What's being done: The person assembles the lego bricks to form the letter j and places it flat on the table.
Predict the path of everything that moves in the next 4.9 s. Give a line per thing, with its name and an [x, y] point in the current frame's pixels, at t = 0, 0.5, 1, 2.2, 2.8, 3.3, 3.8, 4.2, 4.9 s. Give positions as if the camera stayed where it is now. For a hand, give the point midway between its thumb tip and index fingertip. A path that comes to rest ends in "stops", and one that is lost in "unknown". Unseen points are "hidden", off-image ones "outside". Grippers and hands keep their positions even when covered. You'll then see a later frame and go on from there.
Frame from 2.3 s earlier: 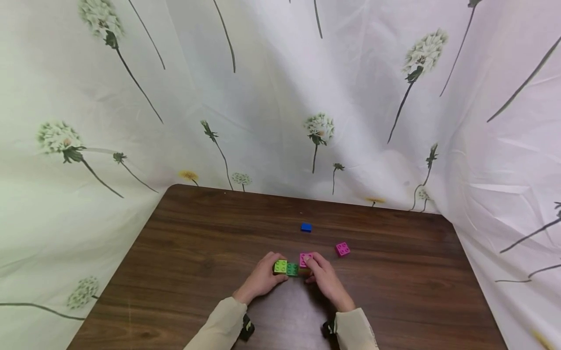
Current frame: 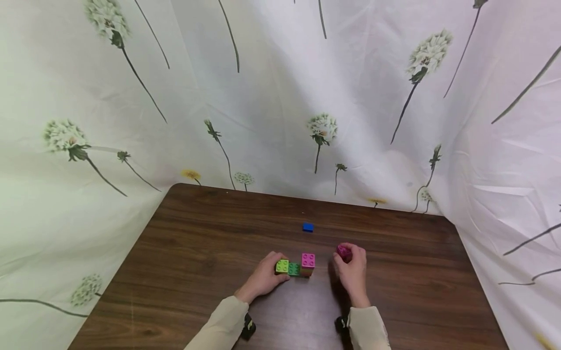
pink square lego brick: [344, 251] [341, 250] [338, 254] [330, 251] [326, 248] [319, 248] [313, 252] [311, 254] [311, 257]
right hand: [326, 250] [326, 252] [326, 255] [317, 250] [311, 248] [305, 248] [299, 251] [293, 255] [294, 258]

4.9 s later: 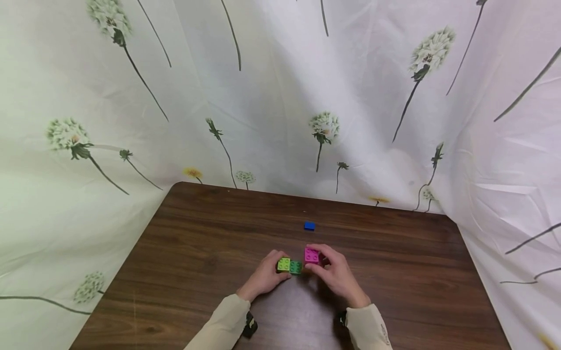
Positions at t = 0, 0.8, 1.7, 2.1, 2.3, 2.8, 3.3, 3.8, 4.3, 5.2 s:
left hand: [279, 268] [279, 268] [279, 268] [280, 268] [279, 268] [280, 268] [294, 264] stops

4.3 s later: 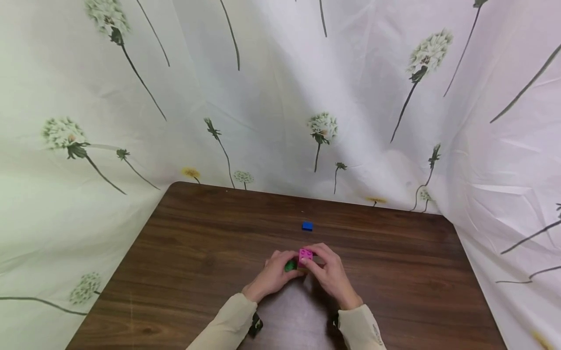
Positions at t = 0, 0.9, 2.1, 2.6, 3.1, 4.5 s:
green, lime and orange lego assembly: [291, 266] [291, 267] [292, 268] [293, 270] [292, 270] [303, 275]
pink square lego brick: [306, 254] [305, 255] [306, 258] [312, 261] [306, 261] [316, 248]
left hand: [292, 264] [291, 265] [280, 267] [280, 270] [280, 271] [289, 274]
right hand: [291, 255] [291, 255] [290, 263] [294, 267] [292, 270] [304, 258]

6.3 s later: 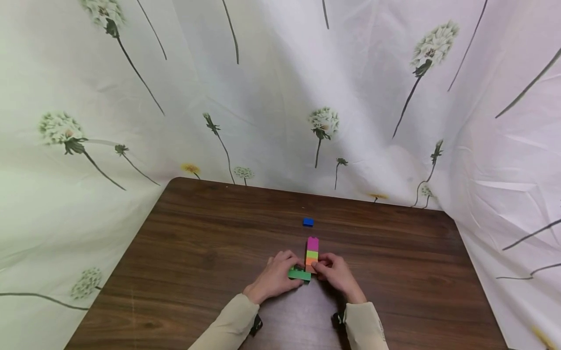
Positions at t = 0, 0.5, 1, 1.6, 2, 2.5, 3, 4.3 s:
left hand: [292, 275] [283, 261] [282, 269] stops
right hand: [303, 261] [305, 257] [310, 239] [303, 223] [301, 220] [300, 220] [304, 222] [305, 228]

